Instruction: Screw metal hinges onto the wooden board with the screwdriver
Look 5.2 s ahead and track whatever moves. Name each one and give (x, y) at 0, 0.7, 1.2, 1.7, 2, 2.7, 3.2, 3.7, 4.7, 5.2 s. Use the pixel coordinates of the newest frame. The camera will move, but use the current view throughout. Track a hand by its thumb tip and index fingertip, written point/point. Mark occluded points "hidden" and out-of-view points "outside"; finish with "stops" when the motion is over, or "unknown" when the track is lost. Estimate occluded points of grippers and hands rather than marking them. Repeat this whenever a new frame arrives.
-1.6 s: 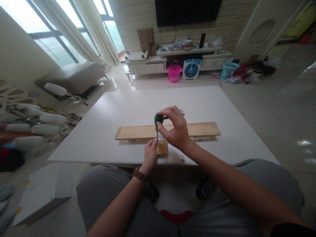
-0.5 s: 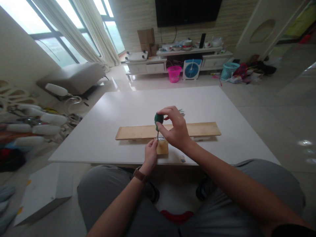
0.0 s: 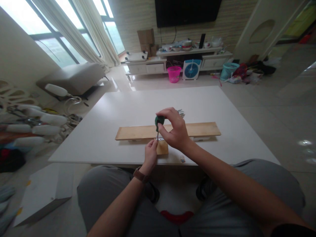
right hand: (161, 123)/(155, 117) (157, 122)/(155, 115) (157, 122)/(156, 116) (157, 122)/(158, 115) (161, 122)/(156, 115) (162, 121)/(156, 115) (160, 122)/(157, 115) (154, 124)/(155, 115) (159, 122)/(154, 114) (157, 123)/(152, 113)

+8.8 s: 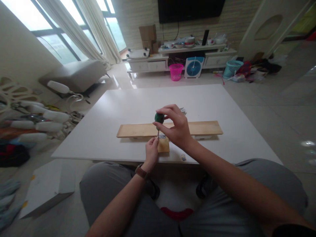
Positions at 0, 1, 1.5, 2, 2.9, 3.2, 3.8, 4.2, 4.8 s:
right hand: (155, 122)/(155, 114) (161, 121)/(155, 113) (158, 122)/(154, 114) (156, 122)/(155, 115) (161, 121)/(155, 113) (160, 120)/(155, 113) (157, 121)/(156, 113) (157, 121)/(157, 113) (161, 120)/(155, 113)

